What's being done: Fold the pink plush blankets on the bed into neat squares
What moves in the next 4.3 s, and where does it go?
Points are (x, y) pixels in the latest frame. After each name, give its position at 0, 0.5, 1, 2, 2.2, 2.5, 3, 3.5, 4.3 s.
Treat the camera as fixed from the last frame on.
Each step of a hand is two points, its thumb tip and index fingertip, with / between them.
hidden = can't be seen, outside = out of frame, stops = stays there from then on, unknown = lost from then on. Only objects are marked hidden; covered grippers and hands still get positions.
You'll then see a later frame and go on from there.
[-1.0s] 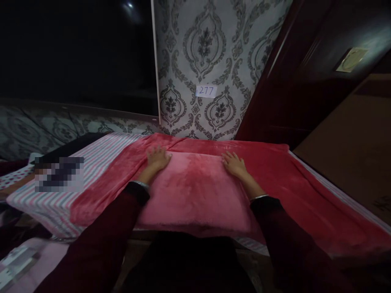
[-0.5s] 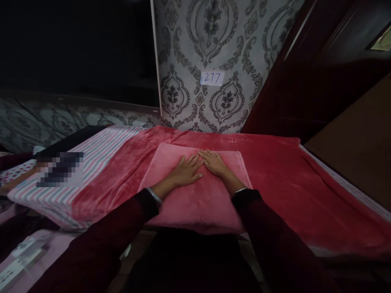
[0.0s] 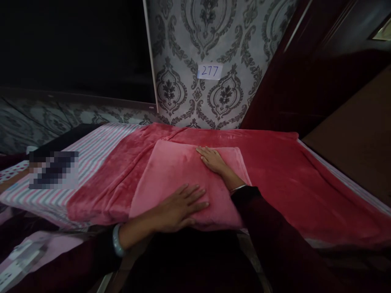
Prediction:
left hand: (197, 223)/(209, 204) (204, 171)/(214, 164) (205, 157)/(211, 155) (235, 165)/(240, 159) (236, 163)/(240, 157) (237, 157)/(239, 154) (239, 160)/(240, 163) (237, 161)/(235, 165) (230, 167)/(234, 162)
right hand: (202, 157)/(196, 149) (204, 162)/(198, 153) (206, 175)/(199, 164) (222, 201)/(214, 183) (223, 209)/(216, 189) (225, 221)/(220, 199) (227, 225)/(222, 204) stops

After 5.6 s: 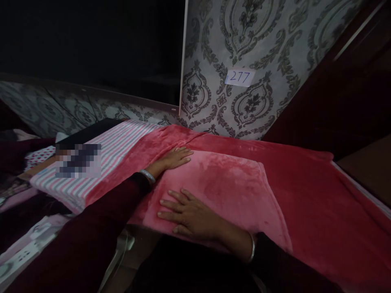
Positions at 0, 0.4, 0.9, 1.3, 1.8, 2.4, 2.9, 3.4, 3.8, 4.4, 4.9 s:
left hand: (189, 160)/(192, 153) (188, 158)/(190, 149) (186, 167)/(191, 158) (185, 166)/(190, 156) (214, 164)/(210, 153) (205, 160)/(199, 150) (185, 153)/(180, 145) (205, 186)/(203, 169) (204, 202)/(203, 181) (160, 194)/(161, 176) (216, 227)/(217, 203)
right hand: (170, 234)/(158, 215) (170, 255)/(156, 230) (153, 229)/(143, 207) (144, 259)/(133, 238) (223, 160)/(224, 151) (225, 165)/(226, 158) (247, 170)/(247, 163) (229, 187)/(228, 175) (228, 198)/(229, 183) (276, 222)/(275, 203) (219, 224)/(220, 202)

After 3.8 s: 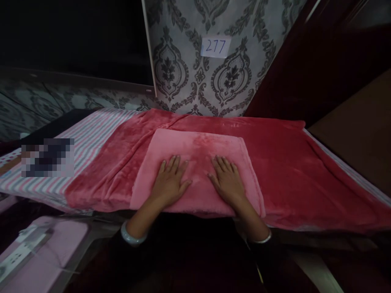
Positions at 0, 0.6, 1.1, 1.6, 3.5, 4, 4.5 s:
light pink plush blanket: (199, 166) (199, 166) (199, 166) (199, 166) (195, 170) (194, 171) (198, 152)
left hand: (188, 179)/(186, 161) (143, 179)/(142, 162) (200, 199)/(200, 178) (176, 198)/(175, 176) (163, 131)/(159, 131) unknown
right hand: (210, 172)/(211, 159) (251, 186)/(251, 170) (203, 195)/(203, 177) (220, 197)/(225, 177) (231, 138)/(234, 138) (232, 138)/(232, 140) (248, 114)/(248, 117)

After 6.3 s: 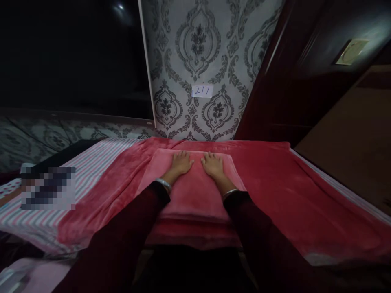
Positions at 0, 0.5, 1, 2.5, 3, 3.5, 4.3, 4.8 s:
left hand: (193, 159)/(189, 152) (186, 159)/(180, 155) (168, 159)/(165, 155) (151, 195)/(149, 183) (191, 205)/(195, 190) (188, 211)/(189, 193) (179, 166)/(179, 157) (189, 164)/(188, 157)
right hand: (204, 158)/(204, 154) (205, 161)/(205, 158) (222, 161)/(220, 159) (236, 198)/(235, 186) (199, 201)/(196, 186) (205, 204)/(203, 189) (213, 162)/(211, 154) (199, 163)/(198, 158)

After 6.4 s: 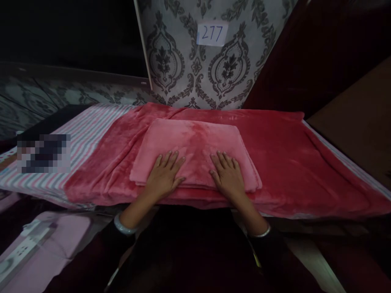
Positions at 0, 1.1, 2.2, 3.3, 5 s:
light pink plush blanket: (195, 151) (195, 151) (191, 156) (207, 169) (211, 157)
left hand: (184, 176)/(184, 158) (138, 180)/(144, 164) (138, 179)/(144, 166) (163, 206)/(173, 196) (188, 117)/(184, 118)
right hand: (211, 169)/(210, 155) (244, 186)/(243, 167) (245, 184)/(243, 168) (260, 172)/(255, 173) (255, 136)/(255, 130)

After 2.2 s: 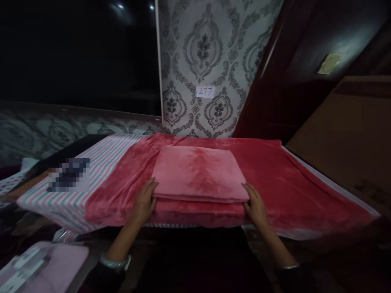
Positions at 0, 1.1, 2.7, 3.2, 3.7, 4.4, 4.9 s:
light pink plush blanket: (199, 173) (213, 181) (214, 174) (209, 163) (211, 168) stops
left hand: (152, 195)/(159, 183) (178, 216)/(186, 206) (196, 143)/(192, 144) (179, 164)/(181, 158) (178, 173)/(173, 167) (188, 194)/(186, 195) (182, 190)/(183, 192)
right hand: (245, 200)/(241, 184) (256, 186)/(252, 188) (246, 156)/(245, 152) unknown

